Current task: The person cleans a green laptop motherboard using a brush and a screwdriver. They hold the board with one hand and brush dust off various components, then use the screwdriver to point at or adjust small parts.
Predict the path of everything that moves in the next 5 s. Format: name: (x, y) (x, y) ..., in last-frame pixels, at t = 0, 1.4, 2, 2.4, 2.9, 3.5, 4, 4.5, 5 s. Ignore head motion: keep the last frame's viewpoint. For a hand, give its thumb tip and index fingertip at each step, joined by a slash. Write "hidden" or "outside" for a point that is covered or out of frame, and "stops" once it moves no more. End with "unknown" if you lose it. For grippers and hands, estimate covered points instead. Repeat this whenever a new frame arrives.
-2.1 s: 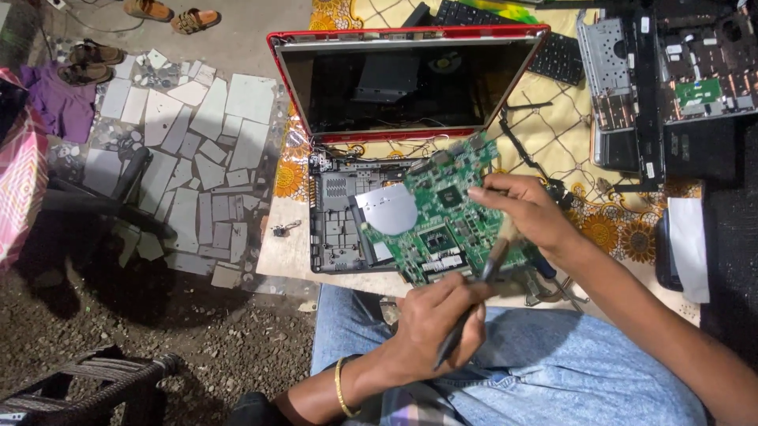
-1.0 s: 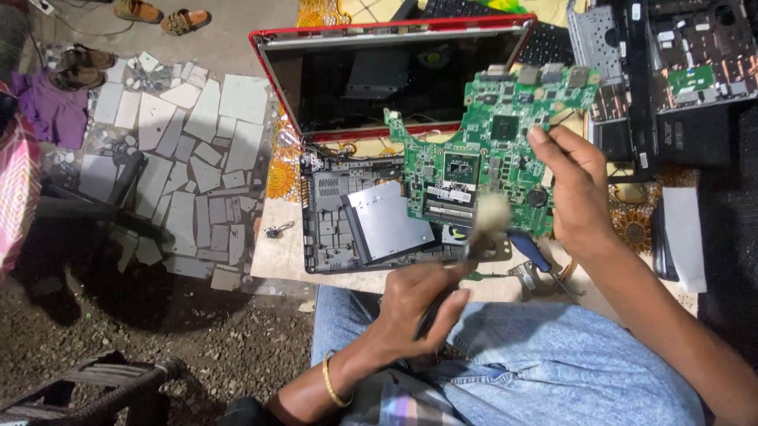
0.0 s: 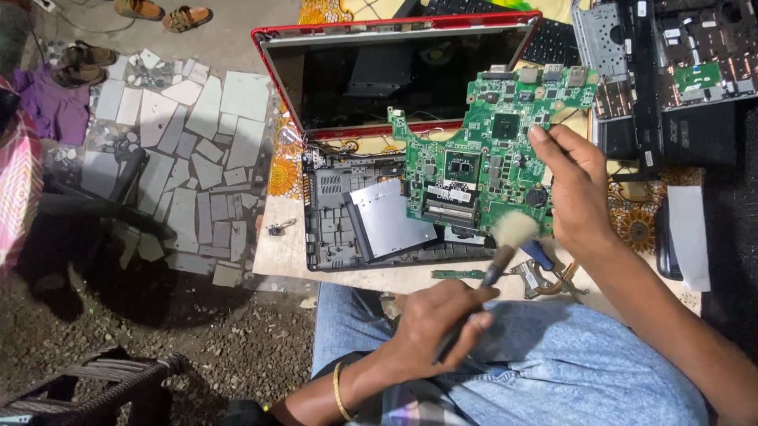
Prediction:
green laptop motherboard: (489, 150) (502, 146) (503, 144) (496, 152) (450, 183) (363, 206) (300, 195) (294, 200) (298, 202)
black-handled paintbrush: (483, 286) (445, 265) (451, 270) (406, 265) (322, 222) (279, 244) (224, 244) stops
left hand: (485, 316)/(493, 297) (430, 292)/(444, 290) (438, 298)/(455, 284) (413, 302)/(416, 285) (350, 254)/(337, 220) (302, 246)/(292, 235) (243, 243)/(228, 237) stops
right hand: (533, 130)/(540, 165) (546, 125)/(559, 164) (548, 123)/(559, 164) (540, 128)/(566, 173) (495, 151)/(485, 168) (601, 144)/(585, 146) (690, 201)/(728, 204) (657, 209)/(707, 214) (652, 210)/(684, 220)

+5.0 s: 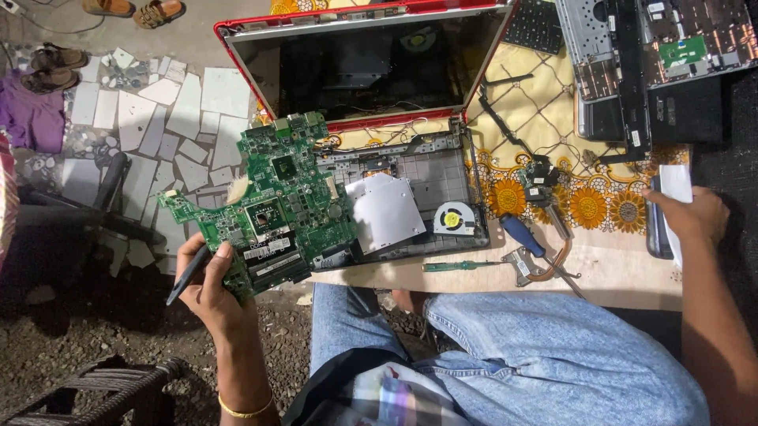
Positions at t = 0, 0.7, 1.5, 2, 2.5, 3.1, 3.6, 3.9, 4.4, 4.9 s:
green laptop motherboard: (280, 200) (279, 204) (270, 207) (270, 206) (273, 203) (274, 205) (390, 212) (414, 204) (426, 167) (420, 175)
black-handled paintbrush: (204, 251) (205, 251) (198, 256) (200, 254) (201, 252) (202, 254) (296, 241) (315, 231) (329, 241) (371, 286)
white sheet of paper: (675, 207) (676, 199) (676, 193) (677, 194) (674, 191) (656, 207) (658, 221) stops
left hand: (224, 249)/(207, 241) (224, 250)/(209, 242) (217, 253)/(203, 247) (218, 253)/(203, 247) (222, 249)/(207, 243) (222, 251)/(210, 245) (316, 248)/(308, 229) (327, 235)/(324, 220) (319, 269)/(332, 237) (356, 309)/(379, 303)
right hand: (642, 187)/(673, 195) (645, 191)/(679, 196) (646, 189)/(687, 191) (647, 192)/(695, 187) (642, 194)/(698, 190) (633, 180)/(691, 159) (456, 232)/(449, 214) (454, 213)/(475, 225) (449, 163)/(490, 195) (447, 170)/(493, 197)

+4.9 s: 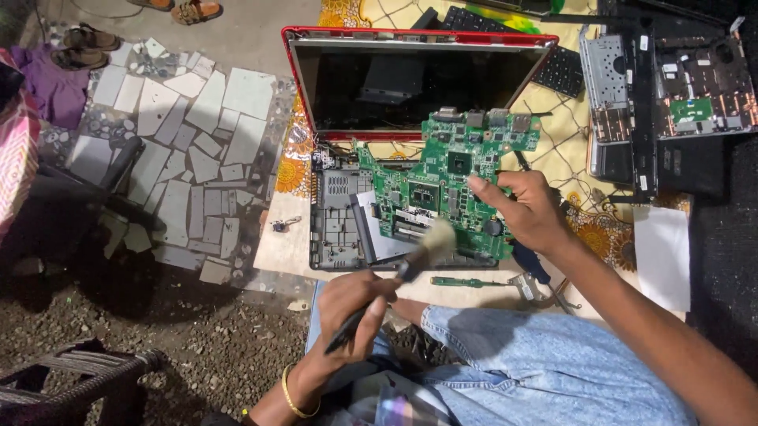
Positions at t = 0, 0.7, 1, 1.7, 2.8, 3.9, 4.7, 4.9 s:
green laptop motherboard: (447, 186) (449, 181) (459, 170) (463, 168) (473, 170) (477, 175) (492, 165) (498, 158)
black-handled paintbrush: (393, 282) (379, 255) (368, 251) (382, 252) (396, 262) (344, 236) (378, 257) (375, 247)
left hand: (379, 300)/(398, 300) (378, 281)/(382, 263) (372, 271)/(369, 251) (385, 269)/(385, 263) (389, 295)/(405, 273) (342, 251)/(353, 246) (380, 270)/(387, 265) (378, 262)/(374, 254)
right hand: (473, 184)/(513, 213) (476, 178)/(512, 210) (487, 173)/(515, 207) (492, 172)/(525, 209) (501, 169)/(536, 206) (509, 168)/(536, 210) (526, 157)/(543, 203) (531, 153)/(567, 196)

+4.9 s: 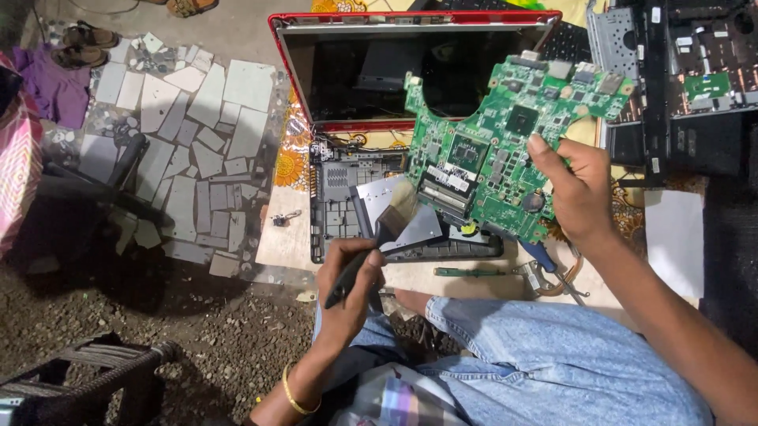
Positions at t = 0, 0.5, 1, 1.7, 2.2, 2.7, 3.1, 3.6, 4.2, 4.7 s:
green laptop motherboard: (499, 147) (497, 144) (502, 146) (493, 144) (476, 157) (451, 182) (446, 198) (439, 217) (458, 236) (464, 215)
black-handled paintbrush: (373, 243) (420, 267) (336, 228) (455, 284) (437, 267) (459, 274) (468, 282) (452, 264) (405, 233) (390, 237)
left hand: (376, 258)/(373, 249) (404, 270)/(405, 275) (327, 230)/(328, 233) (447, 297)/(434, 293) (452, 294)/(441, 283) (469, 305)/(464, 296) (474, 310)/(469, 311) (455, 291)/(453, 291) (410, 267)/(415, 257) (382, 265)/(399, 246)
right hand: (533, 141)/(571, 185) (530, 140)/(564, 187) (544, 137)/(561, 187) (526, 139)/(557, 186) (507, 152)/(533, 194) (481, 177)/(515, 205) (474, 183)/(514, 209) (481, 185)/(512, 211) (459, 226)/(466, 228) (479, 210)/(488, 178)

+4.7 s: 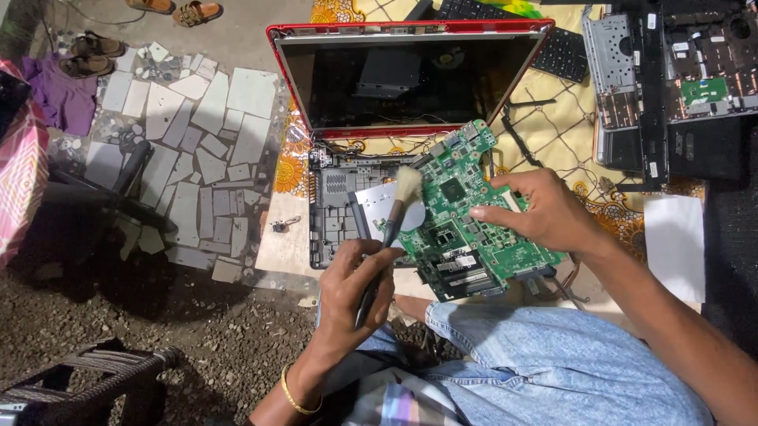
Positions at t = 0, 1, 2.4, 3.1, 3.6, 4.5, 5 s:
green laptop motherboard: (462, 220) (456, 221) (465, 187) (468, 187) (475, 177) (484, 165) (508, 142)
black-handled paintbrush: (387, 243) (406, 247) (368, 233) (372, 249) (381, 265) (375, 256) (385, 258)
left hand: (379, 270)/(396, 252) (400, 278)/(405, 246) (361, 260)/(370, 240) (358, 263)/(372, 253) (376, 271)/(391, 266) (362, 257)/(376, 255) (386, 272)/(382, 267)
right hand: (476, 215)/(486, 183) (472, 212)/(477, 188) (493, 170)/(499, 193) (503, 164)/(507, 176) (511, 158)/(516, 165) (515, 152)/(541, 189) (546, 130)/(565, 167)

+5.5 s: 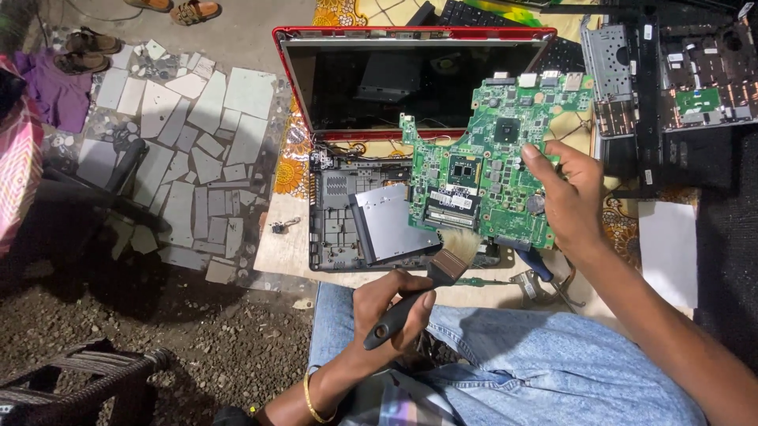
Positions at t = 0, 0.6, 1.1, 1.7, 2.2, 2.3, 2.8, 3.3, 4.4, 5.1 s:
green laptop motherboard: (493, 159) (496, 159) (482, 168) (476, 175) (480, 174) (475, 176) (473, 177) (451, 198) (447, 200) (443, 212)
black-handled paintbrush: (426, 286) (373, 265) (419, 263) (411, 280) (386, 277) (393, 276) (391, 277) (424, 297) (457, 287) (428, 245)
left hand: (430, 296)/(431, 288) (371, 264)/(373, 273) (411, 290)/(417, 281) (404, 303)/(418, 295) (376, 299)/(389, 292) (383, 303)/(396, 294) (387, 299)/(382, 303) (418, 318)/(425, 315) (445, 318)/(456, 298) (424, 273)/(435, 258)
right hand: (526, 148)/(548, 188) (532, 147)/(560, 188) (516, 156)/(546, 195) (509, 160)/(516, 191) (512, 159)/(531, 194) (507, 162)/(515, 191) (503, 162)/(501, 182) (481, 181)/(493, 212) (480, 175)/(495, 208) (508, 168)/(468, 190)

